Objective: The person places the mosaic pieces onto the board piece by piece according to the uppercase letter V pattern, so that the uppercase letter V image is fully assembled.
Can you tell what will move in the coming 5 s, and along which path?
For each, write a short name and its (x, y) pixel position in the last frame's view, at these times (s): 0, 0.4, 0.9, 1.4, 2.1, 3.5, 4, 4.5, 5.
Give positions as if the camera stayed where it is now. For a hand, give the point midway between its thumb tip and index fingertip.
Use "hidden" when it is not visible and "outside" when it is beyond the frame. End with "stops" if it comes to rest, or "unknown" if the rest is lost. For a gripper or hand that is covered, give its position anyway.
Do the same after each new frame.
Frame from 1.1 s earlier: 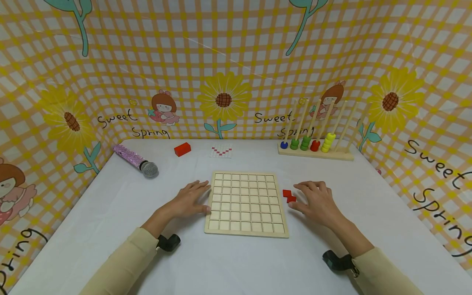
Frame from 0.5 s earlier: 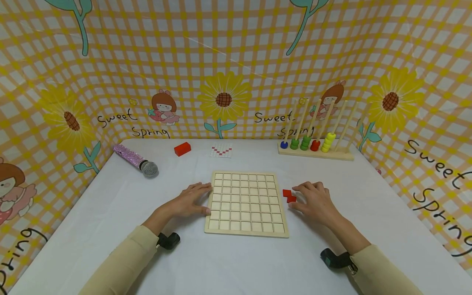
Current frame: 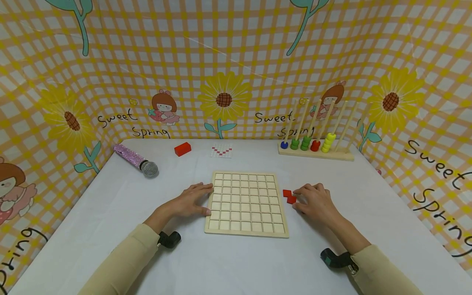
red square mosaic tile: (291, 199) (291, 200) (291, 200) (291, 199) (283, 197) (258, 209) (256, 211) (248, 216) (248, 217)
right hand: (305, 198) (306, 199) (306, 199) (305, 199) (297, 198) (273, 207) (267, 209) (262, 213) (261, 215)

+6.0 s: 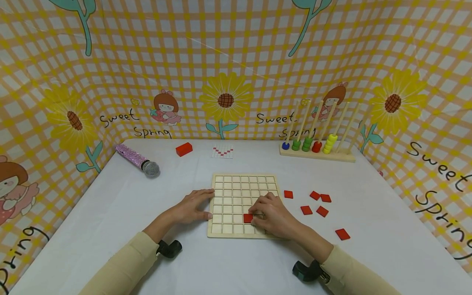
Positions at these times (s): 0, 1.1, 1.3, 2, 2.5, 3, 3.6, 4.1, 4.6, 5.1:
red square mosaic tile: (306, 211) (306, 211) (306, 211) (306, 211) (306, 211) (306, 211) (306, 211) (306, 211) (302, 210) (290, 209)
right hand: (262, 216) (285, 207) (290, 206) (308, 206) (317, 208) (320, 208) (321, 210) (321, 210) (317, 209) (305, 210)

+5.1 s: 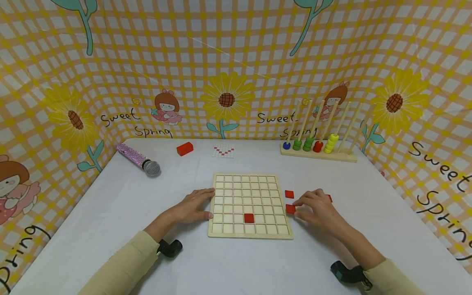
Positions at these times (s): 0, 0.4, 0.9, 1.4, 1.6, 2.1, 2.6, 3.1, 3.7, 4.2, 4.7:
red square mosaic tile: (291, 209) (279, 210) (266, 209) (254, 209) (250, 210) (244, 209) (240, 208) stops
right hand: (306, 210) (295, 209) (281, 208) (270, 209) (266, 209) (259, 208) (255, 207) (254, 208) (253, 207) (258, 203) (274, 198)

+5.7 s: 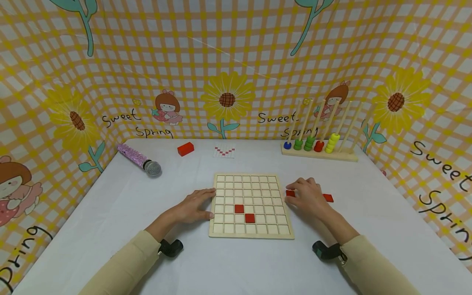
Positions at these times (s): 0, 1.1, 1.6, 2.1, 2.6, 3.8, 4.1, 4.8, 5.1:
red square mosaic tile: (290, 193) (291, 194) (291, 194) (289, 192) (279, 194) (247, 200) (240, 201) (232, 200) (230, 200)
right hand: (298, 192) (305, 192) (305, 192) (303, 192) (294, 194) (263, 199) (256, 201) (246, 199) (244, 199)

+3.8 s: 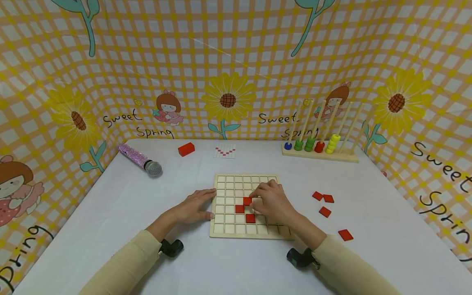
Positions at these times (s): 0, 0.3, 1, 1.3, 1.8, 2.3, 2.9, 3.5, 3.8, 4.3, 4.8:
red square mosaic tile: (248, 201) (241, 201) (232, 200) stops
right hand: (263, 200) (256, 201) (247, 200) (245, 199) (244, 200) (244, 200) (248, 197) (264, 197) (277, 197) (302, 197) (321, 203)

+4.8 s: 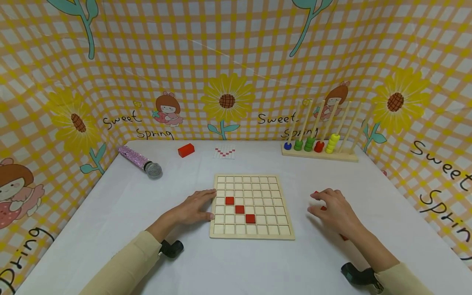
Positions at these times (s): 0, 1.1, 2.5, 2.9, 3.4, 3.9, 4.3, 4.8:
red square mosaic tile: (324, 209) (325, 211) (307, 205) (289, 201) (267, 202) (249, 202) (238, 197) (229, 194)
right hand: (321, 202) (336, 211) (321, 206) (304, 202) (282, 202) (263, 202) (253, 198) (243, 193)

